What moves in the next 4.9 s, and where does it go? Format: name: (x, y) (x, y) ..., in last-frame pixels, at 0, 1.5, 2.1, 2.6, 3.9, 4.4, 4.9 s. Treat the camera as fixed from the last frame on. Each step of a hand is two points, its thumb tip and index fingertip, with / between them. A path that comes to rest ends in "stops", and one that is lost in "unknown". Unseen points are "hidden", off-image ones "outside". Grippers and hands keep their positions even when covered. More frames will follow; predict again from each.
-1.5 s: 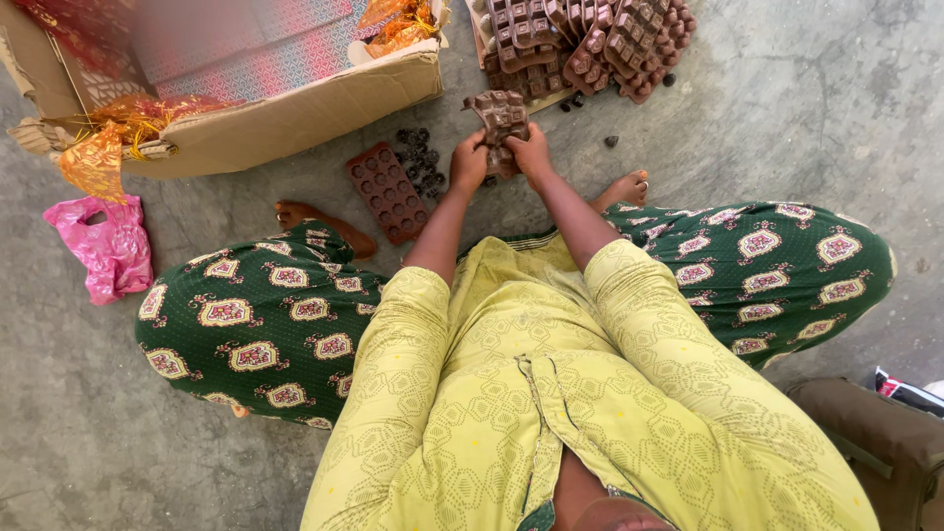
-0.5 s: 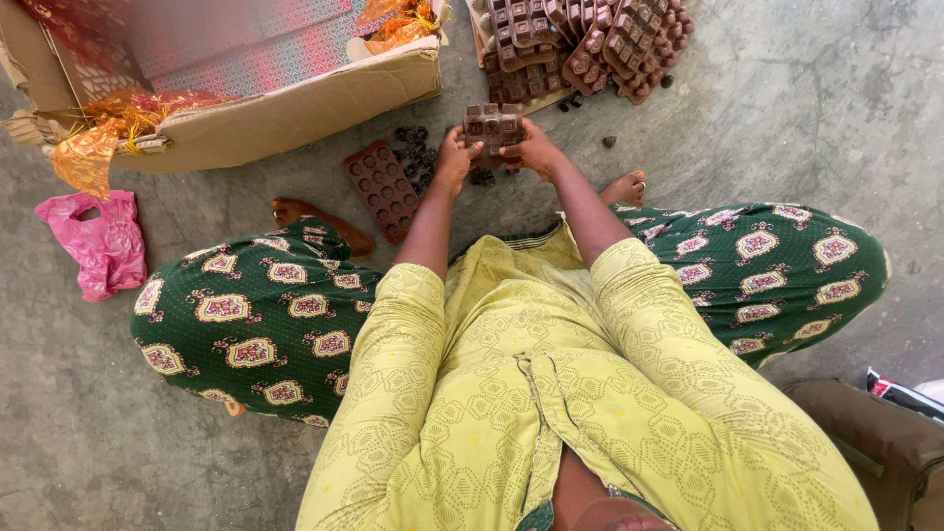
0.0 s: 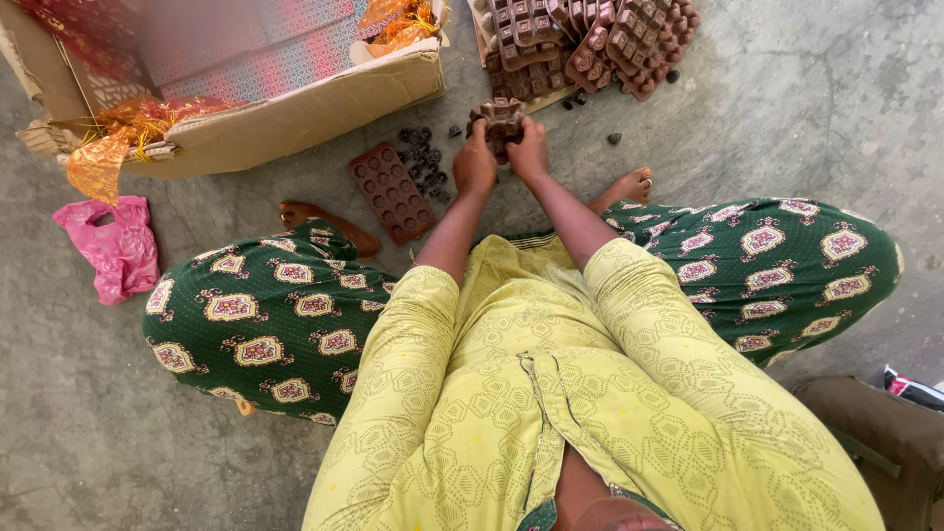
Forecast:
brown silicone chocolate mold with square cavities: (500, 125) (497, 129) (501, 130) (505, 132) (497, 141) (489, 151) (487, 154)
left hand: (486, 153)/(481, 125) (484, 148)/(479, 144) (492, 144)/(482, 137) (483, 135)/(482, 131) (492, 140)/(492, 136) (491, 140)/(482, 135) (489, 159)/(473, 134)
right hand: (511, 146)/(518, 122) (509, 140)/(510, 124) (504, 145)/(512, 124) (517, 124)/(516, 116) (513, 148)/(508, 138) (504, 152)/(504, 134) (503, 148)/(501, 132)

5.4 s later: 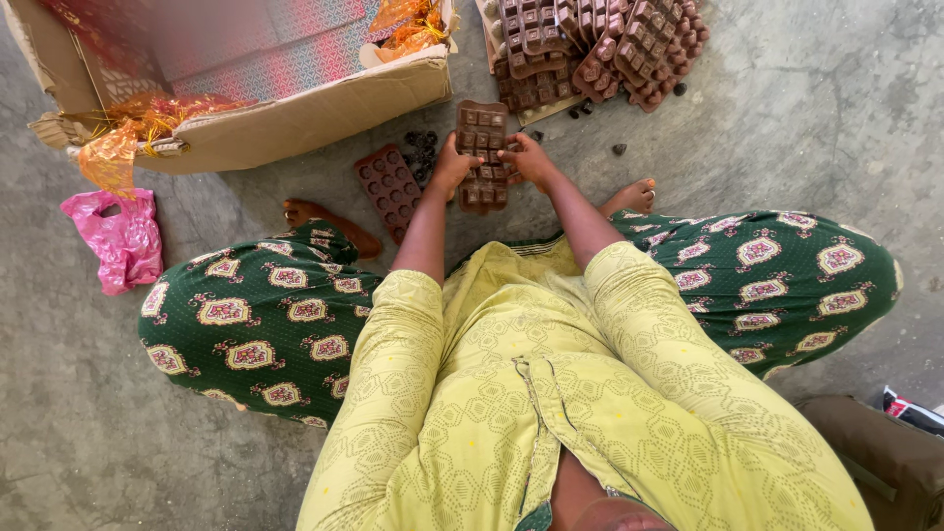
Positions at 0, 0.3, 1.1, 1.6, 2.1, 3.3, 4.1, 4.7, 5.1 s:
brown silicone chocolate mold with square cavities: (481, 155) (438, 165) (391, 188) stops
brown silicone chocolate mold with square cavities: (534, 21) (534, 21) (534, 21) (534, 21) (534, 21) outside (499, 83) (505, 170) (471, 167)
left hand: (483, 158)/(468, 130) (436, 157)/(420, 129) (472, 168)/(460, 165) (479, 165)/(470, 167) (481, 162)/(470, 151) (483, 147)/(471, 128) (494, 91)/(485, 76) (499, 140)/(490, 126) (456, 140)/(446, 139)
right hand: (498, 151)/(502, 144) (508, 140)/(514, 139) (525, 121)/(530, 121) (512, 135)/(501, 122) (479, 128)/(465, 109) (563, 21)/outside (525, 58)/(524, 49) (513, 134)/(516, 126) (470, 146)/(470, 140)

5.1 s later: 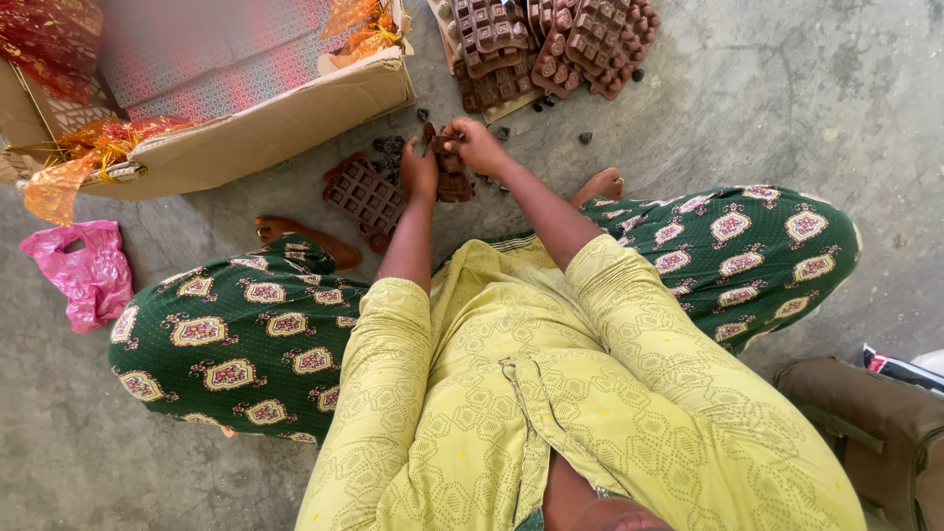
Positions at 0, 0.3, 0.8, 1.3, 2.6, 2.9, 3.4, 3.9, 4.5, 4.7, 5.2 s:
brown silicone chocolate mold with square cavities: (448, 165) (449, 174) (464, 165) (460, 155) (484, 143) (469, 159) (471, 154) (480, 139) (481, 122) (465, 109) (460, 108)
left hand: (431, 140)/(421, 139) (434, 148)/(431, 166) (465, 141)/(446, 154) (449, 126)/(441, 143) (473, 154)/(461, 138) (451, 154)/(448, 145) (455, 153)/(449, 138) (471, 139)/(462, 139) (477, 142)/(461, 125) (471, 140)/(457, 129) (458, 136)/(449, 130)
right hand: (446, 145)/(446, 139) (444, 166)/(449, 152) (471, 136)/(478, 122) (464, 158)/(470, 126) (480, 124)/(490, 108) (474, 159)/(471, 132) (478, 142)/(474, 130) (479, 136)/(486, 116) (482, 128)/(485, 105) (472, 141)/(473, 123) (472, 132)/(476, 116)

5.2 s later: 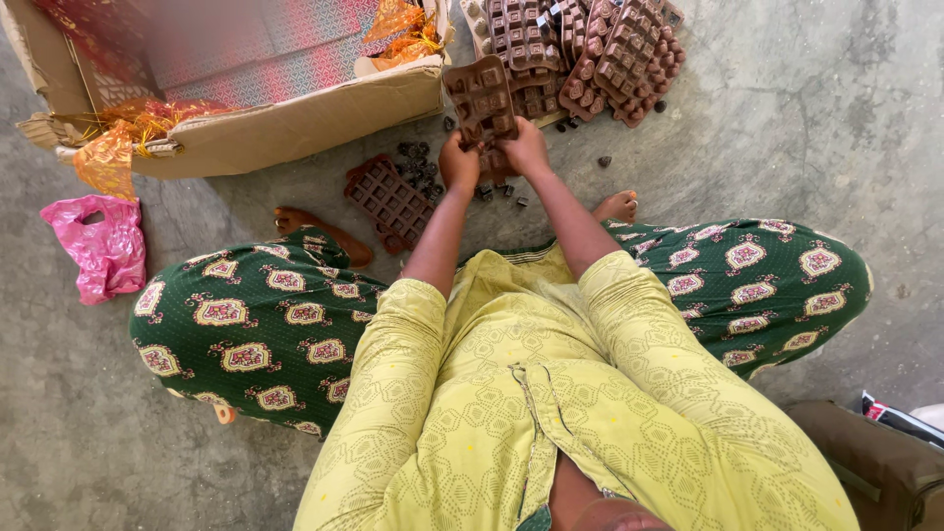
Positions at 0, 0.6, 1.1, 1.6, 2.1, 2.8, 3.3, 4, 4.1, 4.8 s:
brown silicone chocolate mold with square cavities: (485, 115) (489, 133) (489, 135) (501, 135) (494, 137) (404, 184) stops
brown silicone chocolate mold with square cavities: (522, 31) (522, 31) (522, 31) (522, 31) (522, 31) (522, 31) (522, 31) (522, 31) (522, 31) (535, 53)
left hand: (481, 142)/(473, 135) (477, 152)/(474, 138) (470, 155)/(471, 137) (493, 158)/(492, 148) (488, 151)/(483, 135) (358, 170)/(353, 162) (449, 189)/(415, 180) (479, 152)/(462, 144) (480, 149)/(465, 141) (501, 150)/(484, 139)
right hand: (496, 139)/(501, 124) (510, 149)/(514, 133) (501, 163)/(503, 138) (508, 150)/(515, 131) (508, 143)/(508, 127) (482, 159)/(491, 155) (514, 133)/(521, 135) (508, 64)/(543, 15) (510, 65)/(545, 16) (532, 89)/(554, 62)

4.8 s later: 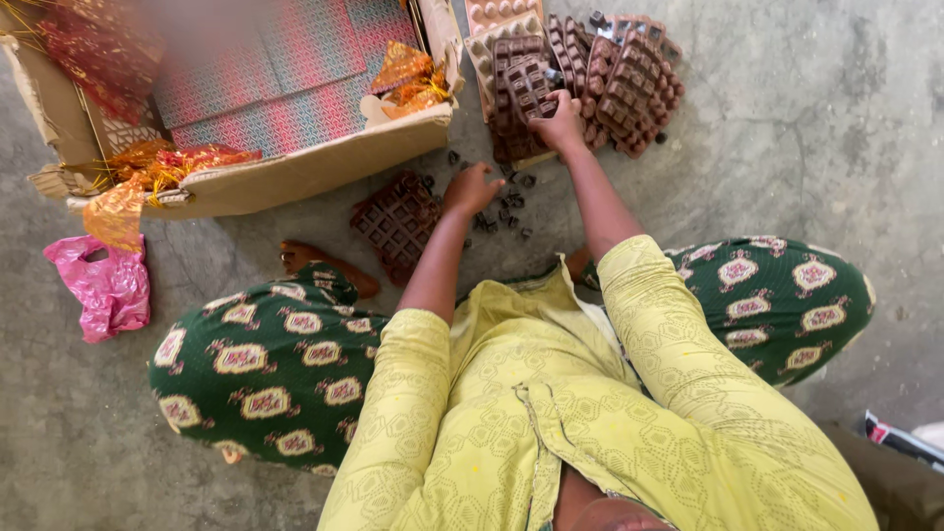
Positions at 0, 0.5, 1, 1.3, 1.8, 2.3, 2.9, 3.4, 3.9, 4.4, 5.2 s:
brown silicone chocolate mold with square cavities: (531, 87) (504, 181) (495, 195) (496, 199) (511, 176) (499, 192) (493, 196) (503, 202) (504, 202) (493, 187) (521, 196)
left hand: (502, 183)/(485, 172) (504, 169)/(519, 185) (498, 196)/(486, 180) (490, 184)/(480, 177) (498, 167)/(492, 167) (490, 184)/(481, 176) (477, 190)/(457, 176) (500, 186)/(493, 167) (504, 186)/(497, 176) (480, 167)/(478, 173) (508, 200)/(506, 194)
right hand: (530, 122)/(550, 95) (524, 178)/(516, 182) (522, 186)/(521, 181) (507, 182)/(511, 182) (512, 173)/(509, 167) (515, 182)/(514, 171) (506, 186)/(509, 178) (508, 191)/(508, 186) (503, 189)/(519, 186) (501, 194)/(503, 175) (525, 181)/(534, 176)

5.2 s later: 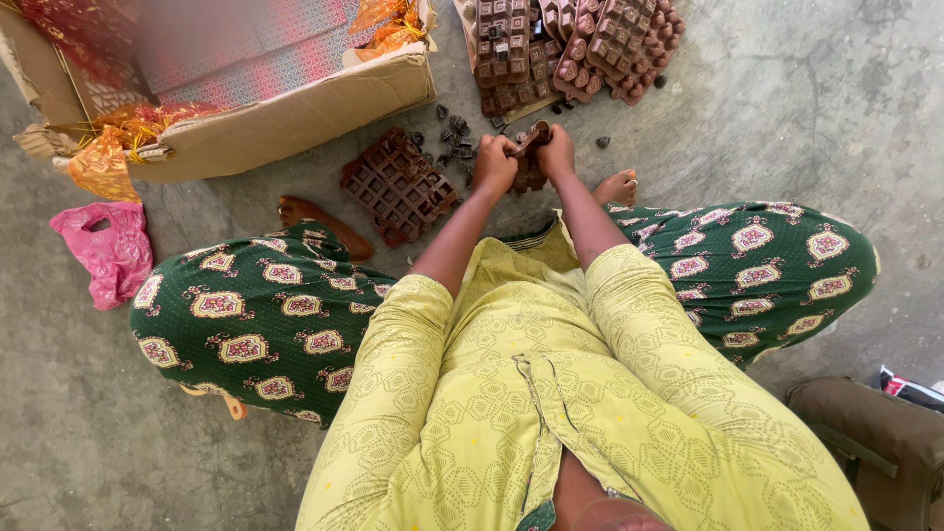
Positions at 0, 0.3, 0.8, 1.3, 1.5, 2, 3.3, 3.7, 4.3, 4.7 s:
brown silicone chocolate mold with square cavities: (528, 155) (521, 151) (500, 153) (504, 144) (497, 147) (512, 156) (499, 144) (509, 136) (506, 133) (502, 145)
left hand: (513, 157)/(511, 151) (504, 155)/(497, 142) (488, 146)/(470, 130) (502, 151)/(498, 145) (492, 139)/(490, 141) (488, 163)/(491, 147) (503, 158)/(475, 135) (501, 157)/(492, 141) (483, 155)/(488, 148) (489, 146)/(479, 126)
right hand: (531, 137)/(540, 131) (526, 143)/(528, 136) (508, 151)/(505, 137) (508, 140)/(509, 128) (508, 148)/(506, 137) (525, 154)/(530, 135) (508, 133)/(517, 128) (510, 136)/(523, 122) (528, 145)/(527, 128) (509, 145)/(518, 129)

